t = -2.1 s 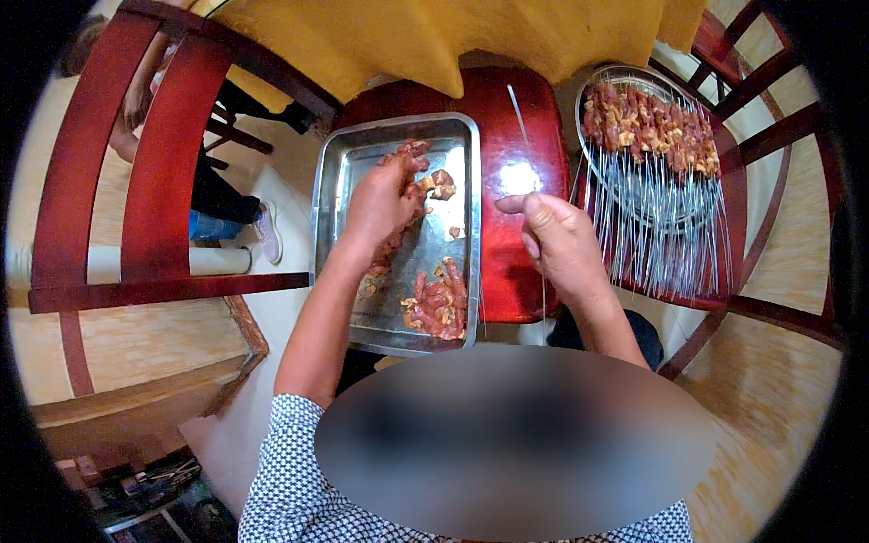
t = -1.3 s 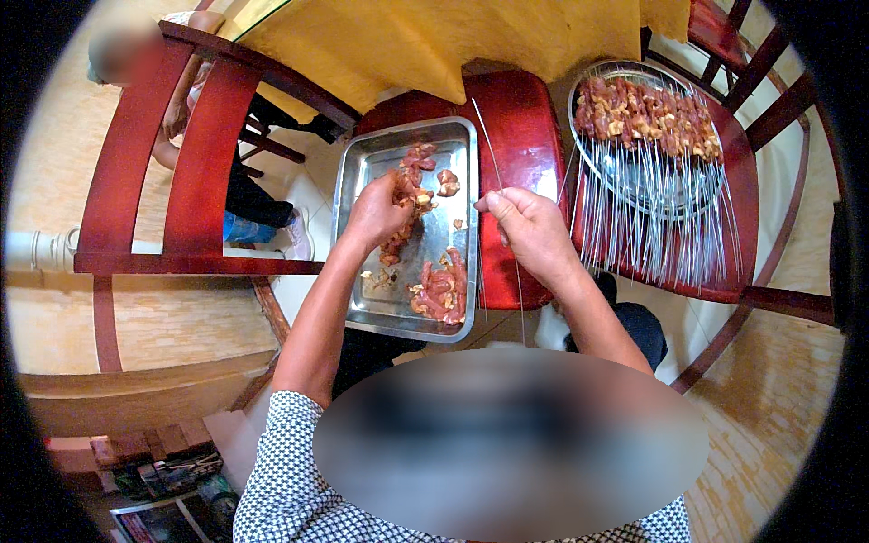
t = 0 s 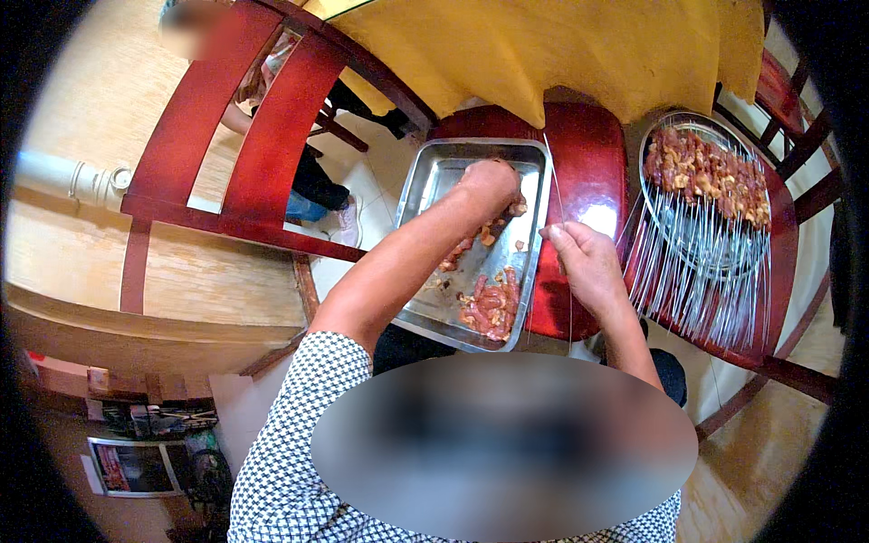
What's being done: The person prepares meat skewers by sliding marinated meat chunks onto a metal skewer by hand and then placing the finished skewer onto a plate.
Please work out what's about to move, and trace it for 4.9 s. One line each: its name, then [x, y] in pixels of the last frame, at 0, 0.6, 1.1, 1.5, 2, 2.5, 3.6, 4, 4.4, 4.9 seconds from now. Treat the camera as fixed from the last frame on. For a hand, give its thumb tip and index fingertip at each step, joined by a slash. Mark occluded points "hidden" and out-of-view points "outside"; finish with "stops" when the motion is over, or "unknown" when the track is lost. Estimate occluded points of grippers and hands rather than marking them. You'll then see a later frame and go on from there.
metal skewer: [562, 221] [553, 225] [526, 248] [496, 266] [475, 281] [482, 287] [476, 282] [480, 278] [537, 238] [543, 235]
lean red meat strip: hidden [426, 197] [427, 218] [434, 222] [418, 219] [422, 219] [423, 221] [443, 221] [509, 190] [517, 190]
left hand: [500, 203]/[498, 194] [440, 208]/[444, 203] [441, 215]/[452, 214] [435, 216]/[448, 220] [415, 209]/[429, 208] [420, 211]/[433, 214] [424, 209]/[436, 207] [445, 214]/[460, 215] [432, 224]/[436, 218] [481, 245]/[479, 232]
right hand: [550, 232]/[547, 240] [542, 236]/[541, 248] [518, 262]/[514, 254] [501, 283]/[498, 268] [480, 296]/[480, 284] [483, 298]/[488, 297] [470, 290]/[478, 295] [475, 275]/[484, 278] [534, 249]/[541, 255] [543, 246]/[549, 252]

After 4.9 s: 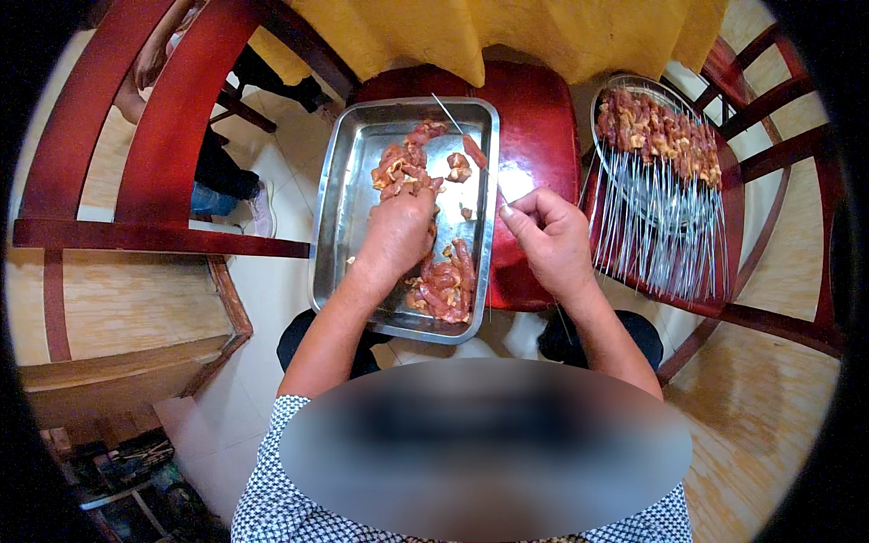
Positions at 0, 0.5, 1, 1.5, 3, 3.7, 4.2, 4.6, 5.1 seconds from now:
metal skewer: [505, 201] [489, 212] [494, 221] [323, 393] [451, 259] [451, 262] [440, 270] stops
lean red meat strip: [474, 151] [456, 165] [460, 171] [221, 293] [411, 225] [412, 231] [406, 240] stops
fatty meat chunk: hidden hidden [368, 193] [365, 199] [361, 200] [367, 202] [348, 189] stops
left hand: [425, 216]/[421, 202] [426, 218]/[419, 206] [384, 194]/[396, 194] [376, 204]/[387, 202] [355, 195]/[368, 186] [362, 199]/[375, 176] [340, 181]/[349, 169] stops
right hand: [507, 213]/[513, 219] [496, 222]/[501, 226] [499, 234]/[503, 238] [410, 430]/[405, 403] [459, 272]/[463, 271] [464, 274]/[466, 273] [451, 284]/[454, 282] stops

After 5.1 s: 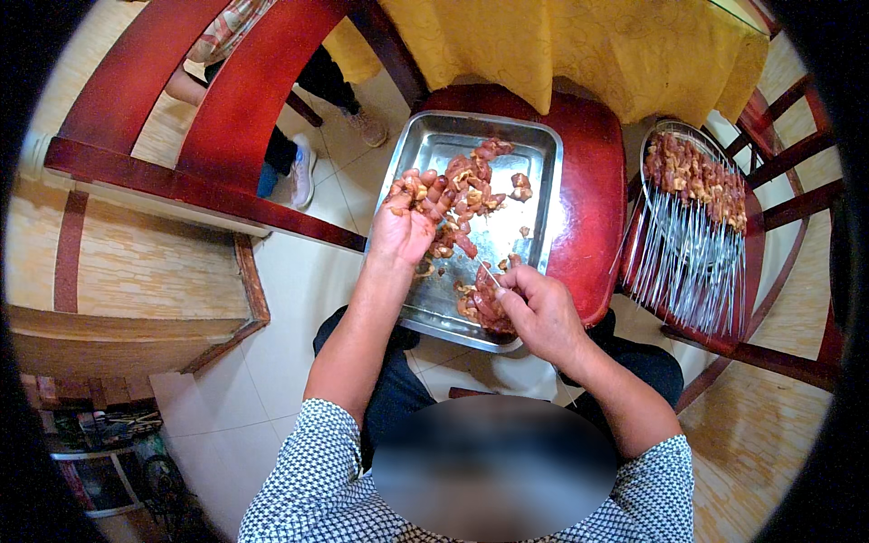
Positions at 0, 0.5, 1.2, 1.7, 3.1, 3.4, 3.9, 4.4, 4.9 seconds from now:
metal skewer: [494, 281] [492, 283] [492, 282] [490, 281] [502, 257] [498, 265] [492, 271] stops
lean red meat strip: [466, 246] [464, 249] [464, 245] [464, 244] [480, 221] [473, 233] stops
fatty meat chunk: [413, 187] [413, 187] [416, 188] [414, 188] [413, 214] [420, 176] [422, 183] [427, 189] [428, 189]
left hand: [406, 179]/[412, 176] [405, 179]/[411, 171] [407, 178]/[408, 170] [406, 178]/[406, 169] [397, 187]/[426, 199] [405, 166]/[437, 160] [412, 171]/[424, 172] [415, 172]/[427, 173] [420, 177]/[433, 174]
right hand: [503, 292]/[505, 293] [501, 290]/[503, 295] [499, 290]/[501, 295] [496, 287]/[498, 290] [509, 268]/[506, 269] [506, 278]/[504, 281] [500, 282]/[501, 285] [493, 280]/[494, 283] [492, 275]/[498, 279]

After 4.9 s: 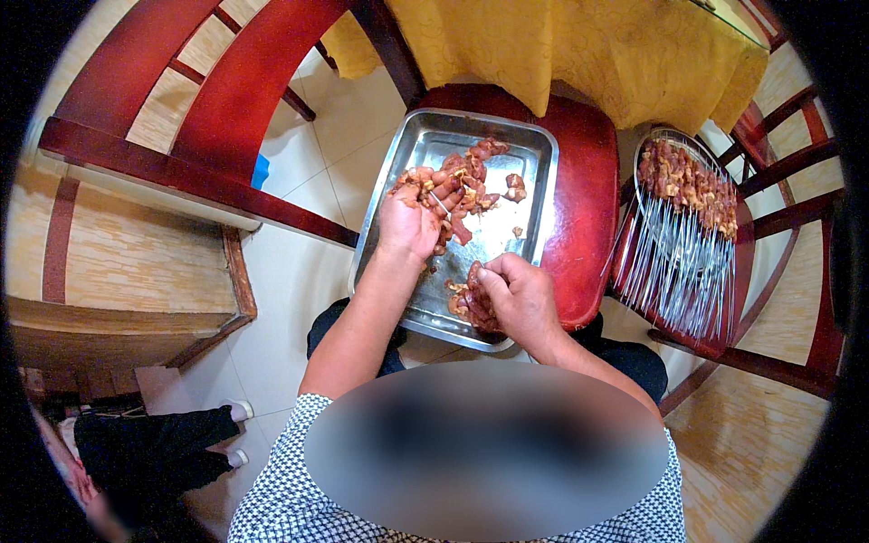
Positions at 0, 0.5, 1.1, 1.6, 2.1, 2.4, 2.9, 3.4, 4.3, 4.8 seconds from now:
metal skewer: [482, 266] [484, 266] [480, 262] [489, 258] [487, 265] [487, 264] [479, 261] [488, 251] [488, 257] [537, 234]
lean red meat strip: [460, 231] [463, 232] [460, 228] [464, 226] [463, 231] [463, 230] [458, 229] [468, 220] [465, 222] [516, 190]
fatty meat chunk: [422, 186] [426, 187] [443, 198] [445, 199] [444, 206] [446, 206] [442, 204] [452, 194] [447, 199] [499, 165]
left hand: [414, 174]/[428, 172] [416, 174]/[431, 172] [432, 180]/[453, 186] [412, 171]/[431, 166] [410, 170]/[426, 168] [411, 170]/[426, 167] [416, 172]/[429, 170] [430, 177]/[460, 183] [430, 190]/[444, 186] [414, 231]/[416, 225]
right hand: [485, 274]/[490, 279] [486, 275]/[492, 278] [484, 269]/[488, 273] [491, 267]/[492, 272] [491, 272]/[497, 277] [489, 271]/[495, 277] [485, 270]/[489, 275] [491, 261]/[495, 264] [493, 265]/[499, 268] [538, 246]/[541, 249]

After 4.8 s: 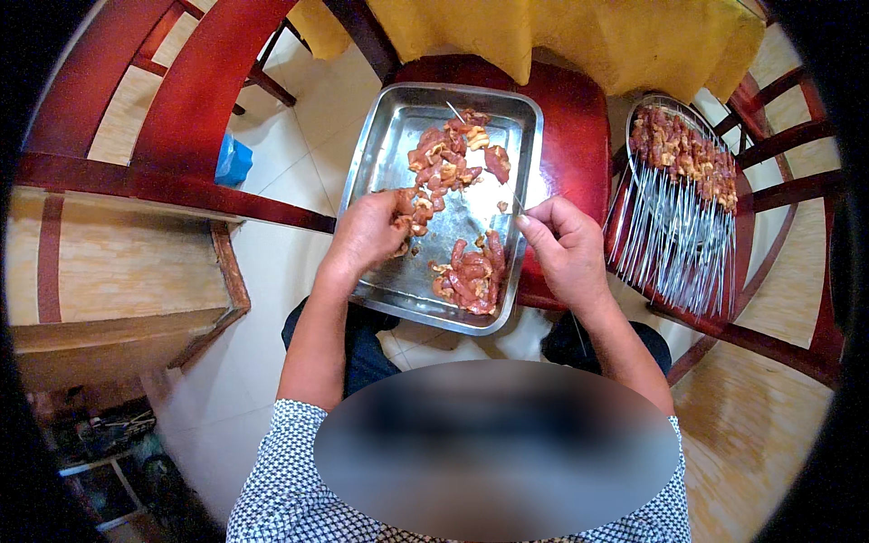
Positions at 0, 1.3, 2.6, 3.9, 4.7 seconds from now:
metal skewer: [521, 210] [489, 235] [472, 249] [534, 205] [541, 202]
lean red meat strip: [497, 164] [459, 199] [442, 213] [508, 160] [517, 160]
fatty meat chunk: [477, 138] [440, 175] [425, 192] [494, 136] [502, 135]
left hand: [394, 213]/[396, 207] [370, 156]/[390, 146] [385, 151]/[396, 148] [416, 165]/[412, 155] [433, 167]/[428, 151]
right hand: [523, 223]/[527, 226] [493, 250]/[498, 251] [477, 258]/[486, 260] [534, 216]/[541, 223] [542, 214]/[550, 223]

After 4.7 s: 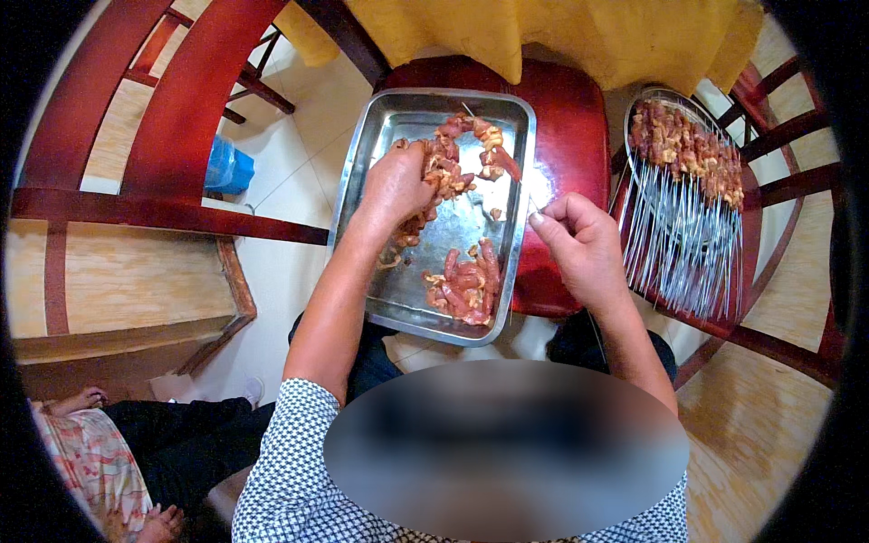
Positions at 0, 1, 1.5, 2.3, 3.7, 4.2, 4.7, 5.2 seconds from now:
lean red meat strip: [508, 164] [515, 155] [509, 165] [511, 166] [509, 176] [510, 176] [507, 177] [501, 182]
fatty meat chunk: [492, 138] [500, 130] [492, 140] [494, 140] [493, 151] [495, 152] [490, 152] [484, 161]
stringy marinated meat piece: hidden [380, 221] [409, 217] [384, 255] [386, 245] [395, 252] [371, 213] [392, 236]
left hand: [426, 173]/[421, 156] [389, 228]/[389, 218] [419, 219]/[413, 210] [381, 261]/[379, 249] [385, 237]/[401, 228] [391, 247]/[406, 250] [366, 207]/[386, 206] [385, 222]/[394, 217]

